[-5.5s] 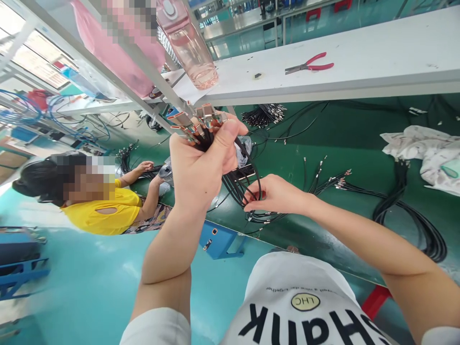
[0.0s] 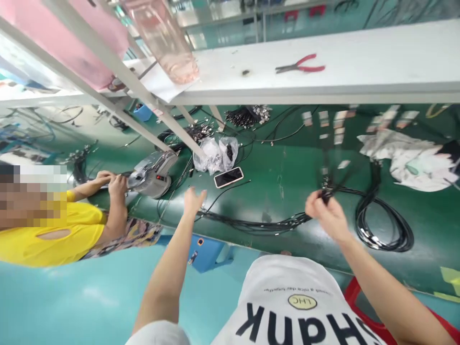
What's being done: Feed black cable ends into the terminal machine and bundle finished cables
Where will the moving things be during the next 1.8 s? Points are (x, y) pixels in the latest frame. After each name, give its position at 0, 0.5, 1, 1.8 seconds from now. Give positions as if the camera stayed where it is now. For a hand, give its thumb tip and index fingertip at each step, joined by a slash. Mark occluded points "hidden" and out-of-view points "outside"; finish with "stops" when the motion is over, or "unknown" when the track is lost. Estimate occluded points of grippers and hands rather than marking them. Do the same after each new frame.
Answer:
bunch of black cables with white labels: (325, 195) (285, 216) (288, 215) (286, 202)
left hand: (214, 185)/(211, 183) (242, 177)/(248, 162) (261, 199)/(251, 194) (268, 194)/(246, 188)
right hand: (318, 200)/(313, 200) (280, 220)/(273, 220) (280, 215)/(273, 213) (278, 202)/(272, 200)

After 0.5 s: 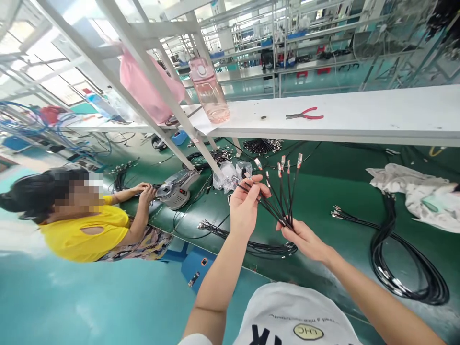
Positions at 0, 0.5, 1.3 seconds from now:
bunch of black cables with white labels: (286, 222) (289, 221) (288, 212)
left hand: (257, 186)/(261, 178) (268, 199)/(262, 198) (273, 199)/(259, 194)
right hand: (283, 230)/(277, 230) (284, 226)/(278, 225) (282, 215)/(278, 215)

